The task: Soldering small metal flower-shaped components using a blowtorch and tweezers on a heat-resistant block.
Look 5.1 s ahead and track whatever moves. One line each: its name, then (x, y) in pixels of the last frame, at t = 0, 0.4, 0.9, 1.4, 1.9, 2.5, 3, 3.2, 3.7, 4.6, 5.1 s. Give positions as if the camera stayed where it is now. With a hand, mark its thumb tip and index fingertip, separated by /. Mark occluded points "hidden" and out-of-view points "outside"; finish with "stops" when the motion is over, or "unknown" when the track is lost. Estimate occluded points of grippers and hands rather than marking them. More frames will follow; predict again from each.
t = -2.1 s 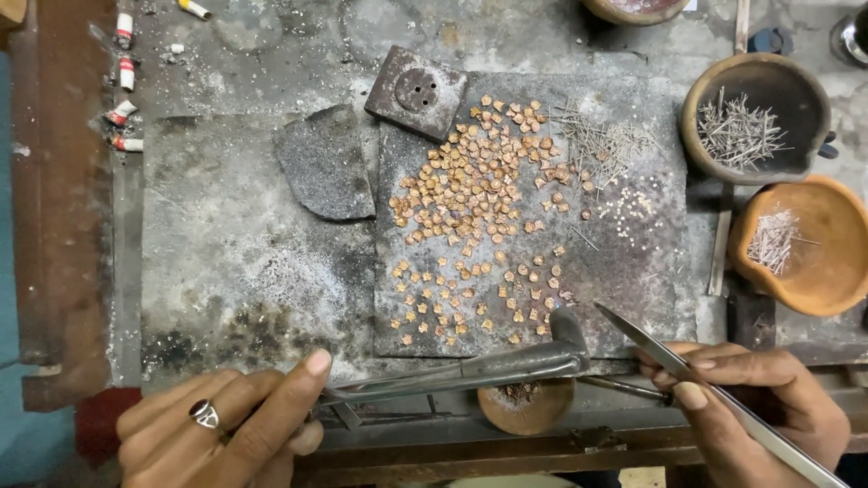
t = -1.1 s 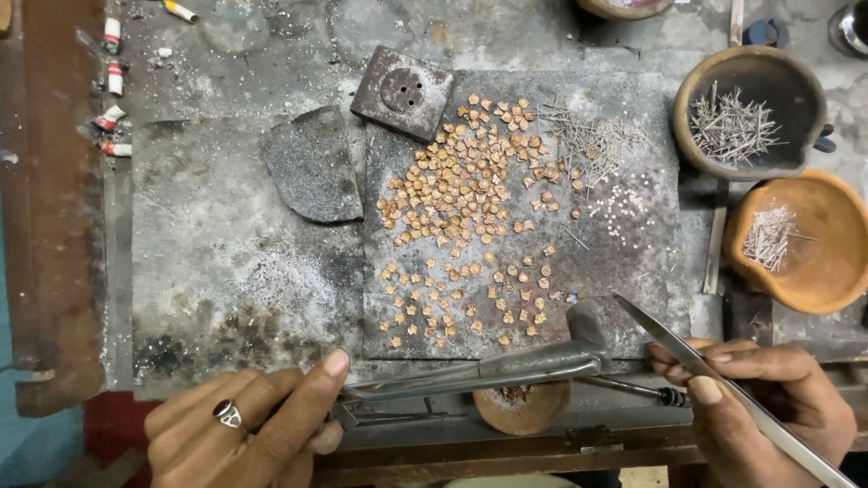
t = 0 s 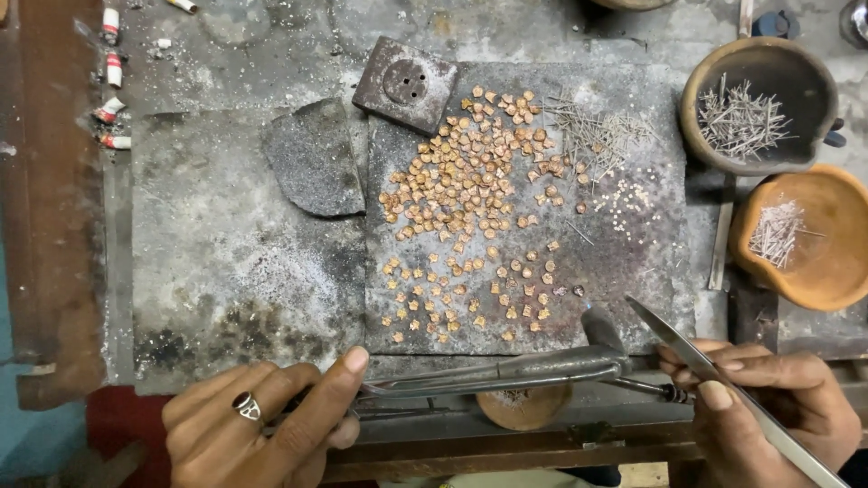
metal blowtorch: (491, 373) (498, 371) (502, 372) (503, 365) (503, 364) (447, 336) (448, 320) (454, 311) (472, 315) (456, 301) (461, 304)
steel tweezers: (735, 394) (727, 393) (729, 396) (723, 392) (724, 393) (728, 393) (753, 376) (756, 348) (783, 359) (788, 342) (786, 319)
thin metal pin: (582, 233) (582, 233) (582, 233) (582, 233) (582, 233) (582, 233) (582, 233) (582, 233) (613, 270) (602, 267) (607, 225)
left hand: (349, 383)/(360, 359) (357, 384)/(365, 358) (358, 384)/(365, 356) (367, 381)/(370, 351) (374, 375)/(372, 349) (265, 364)/(280, 341) (308, 400)/(292, 337) (321, 388)/(308, 326) (332, 382)/(327, 324) (306, 375)/(304, 322) (315, 373)/(309, 316)
right hand: (709, 379)/(731, 384) (700, 382)/(722, 383) (708, 394)/(730, 388) (699, 387)/(724, 388) (702, 387)/(722, 385) (698, 380)/(724, 384) (701, 371)/(723, 342) (682, 323)/(686, 296) (733, 348)/(738, 339) (730, 325)/(727, 305) (718, 287)/(720, 276)

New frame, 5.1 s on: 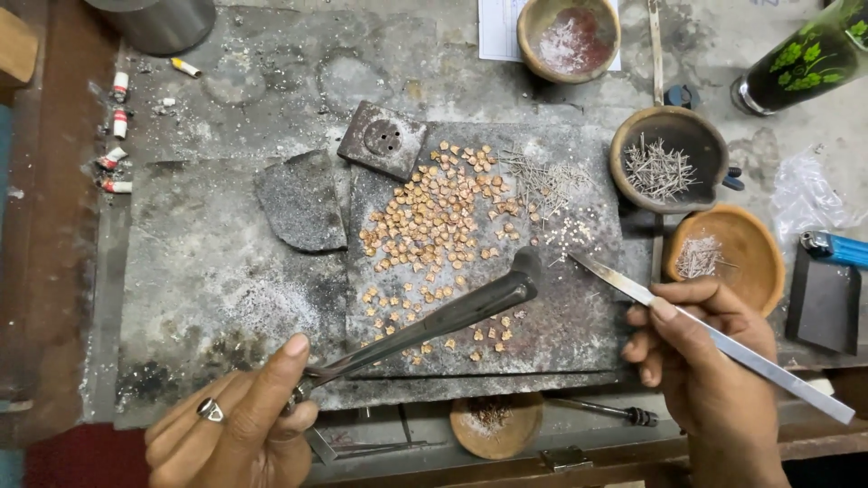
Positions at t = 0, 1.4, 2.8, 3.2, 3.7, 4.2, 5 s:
metal blowtorch: (431, 327) (435, 332) (489, 333) (483, 338) (449, 388) (426, 380) (458, 383)
steel tweezers: (709, 335) (717, 353) (693, 364) (694, 364) (667, 399) (650, 391) (643, 400)
thin metal pin: (560, 259) (567, 283) (575, 273) (576, 276) (555, 313) (543, 302) (554, 318)
left hand: (300, 392)/(296, 340) (291, 367)/(303, 344) (378, 378)/(384, 336) (365, 380)/(371, 342) (298, 406)/(307, 380) (295, 400)/(301, 372) (339, 404)/(340, 374)
right hand: (654, 309)/(655, 300) (667, 331)/(662, 316) (661, 341)/(673, 328) (663, 342)/(674, 329) (647, 393)/(661, 388) (622, 379)/(636, 374) (639, 405)/(650, 401)

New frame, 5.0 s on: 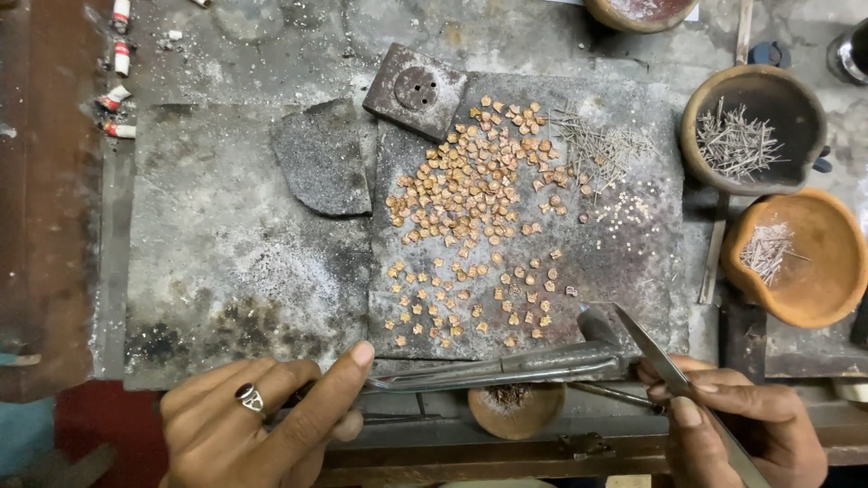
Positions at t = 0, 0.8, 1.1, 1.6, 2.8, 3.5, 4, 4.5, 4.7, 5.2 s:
metal blowtorch: (495, 370) (501, 367) (491, 362) (502, 365) (504, 360) (435, 328) (448, 325) (466, 326) (480, 324) (513, 323)
steel tweezers: (692, 399) (694, 396) (694, 396) (688, 397) (684, 396) (686, 397) (752, 363) (739, 340) (769, 358) (771, 357)
left hand: (362, 383)/(365, 352) (369, 399)/(369, 353) (342, 391)/(347, 350) (365, 392)/(366, 350) (372, 379)/(370, 347) (256, 371)/(252, 329) (280, 359)/(276, 334) (302, 355)/(302, 337) (296, 355)/(322, 334) (367, 373)/(370, 323)
right hand: (686, 404)/(700, 400) (686, 401)/(703, 395) (686, 402)/(703, 400) (681, 403)/(704, 404) (676, 402)/(698, 398) (675, 395)/(694, 396) (693, 343)/(719, 321) (663, 277)/(675, 263) (727, 363)/(738, 334) (719, 332)/(736, 310)

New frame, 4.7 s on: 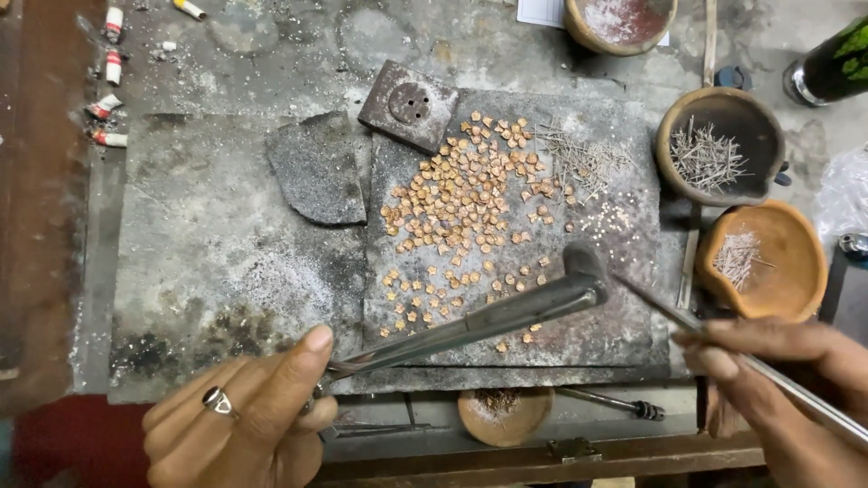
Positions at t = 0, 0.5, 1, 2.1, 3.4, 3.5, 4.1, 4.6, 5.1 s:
metal blowtorch: (472, 327) (504, 324) (480, 327) (510, 318) (415, 300) (426, 316) (445, 360) (451, 361) (458, 369)
steel tweezers: (739, 355) (742, 355) (743, 344) (724, 348) (724, 359) (695, 372) (661, 383) (666, 382) (655, 383)
thin metal pin: hidden hidden hidden (592, 254) (602, 263) (587, 278) (561, 300) (568, 291) hidden
left hand: (290, 360)/(318, 338) (363, 376)/(366, 326) (332, 378)/(324, 334) (388, 363)/(392, 322) (238, 363)/(245, 327) (242, 355)/(258, 333) (309, 377)/(310, 350) (314, 383)/(320, 355) (315, 369)/(320, 354)
right hand: (702, 361)/(711, 334) (694, 333)/(709, 313) (699, 327)/(703, 318) (684, 323)/(700, 314) (693, 336)/(710, 331) (673, 359)/(696, 352) (643, 384)/(660, 374) (646, 380)/(665, 372) (643, 387)/(658, 379)

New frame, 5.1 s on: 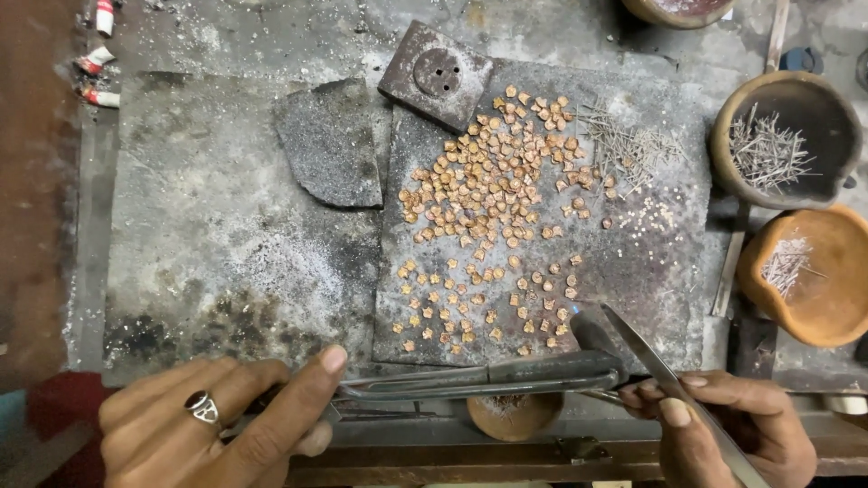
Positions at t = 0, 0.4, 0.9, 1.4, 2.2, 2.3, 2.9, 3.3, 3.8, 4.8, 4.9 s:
metal blowtorch: (481, 380) (492, 384) (502, 374) (494, 369) (431, 330) (440, 337) (481, 380) (487, 395) (489, 368) (500, 369) (500, 368)
steel tweezers: (685, 397) (688, 395) (685, 396) (687, 395) (686, 385) (682, 388) (755, 314) (759, 294) (678, 395) (663, 413) (663, 411)
left hand: (325, 370)/(332, 358) (341, 373)/(341, 358) (362, 372)/(355, 355) (317, 370)/(339, 348) (235, 376)/(231, 319) (252, 381)/(241, 318) (289, 386)/(316, 355) (292, 392)/(320, 361) (337, 378)/(345, 350) (361, 381)/(355, 352) (361, 375)/(354, 354)
right hand: (671, 401)/(688, 393) (676, 395)/(697, 391) (673, 406)/(693, 394) (675, 397)/(697, 391) (677, 401)/(703, 388) (673, 403)/(698, 387) (759, 311)/(758, 315) (751, 288)/(771, 300) (672, 409)/(707, 414) (672, 427)/(643, 400) (652, 441)/(651, 402)

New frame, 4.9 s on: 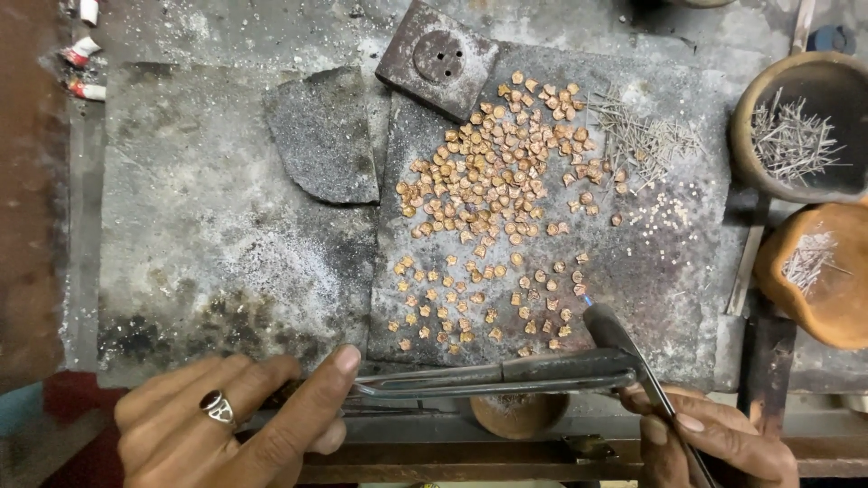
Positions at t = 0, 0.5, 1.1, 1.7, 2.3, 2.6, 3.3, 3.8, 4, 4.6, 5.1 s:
metal blowtorch: (499, 375) (496, 374) (499, 383) (420, 338) (432, 342) (428, 336) (455, 341) (482, 348) (485, 339) (534, 347) (556, 333)
steel tweezers: (671, 413) (669, 414) (670, 414) (685, 411) (681, 436) (700, 463) (793, 188) (825, 249) (800, 315) (803, 369) (792, 360)
left hand: (355, 381)/(346, 361) (356, 387)/(347, 361) (340, 376)/(343, 364) (231, 389)/(218, 333) (245, 378)/(236, 342) (236, 389)/(230, 340) (271, 368)/(265, 349) (310, 393)/(310, 349) (303, 395)/(309, 344) (359, 379)/(371, 345) (414, 373)/(421, 329)
right hand: (659, 444)/(658, 404) (684, 432)/(649, 400) (645, 425)/(666, 411) (672, 447)/(695, 417) (723, 455)/(669, 398) outside/(750, 478) (797, 160)/(816, 183) (811, 235)/(835, 241) (774, 303)/(800, 314) (773, 337)/(791, 344) (763, 323)/(780, 329)

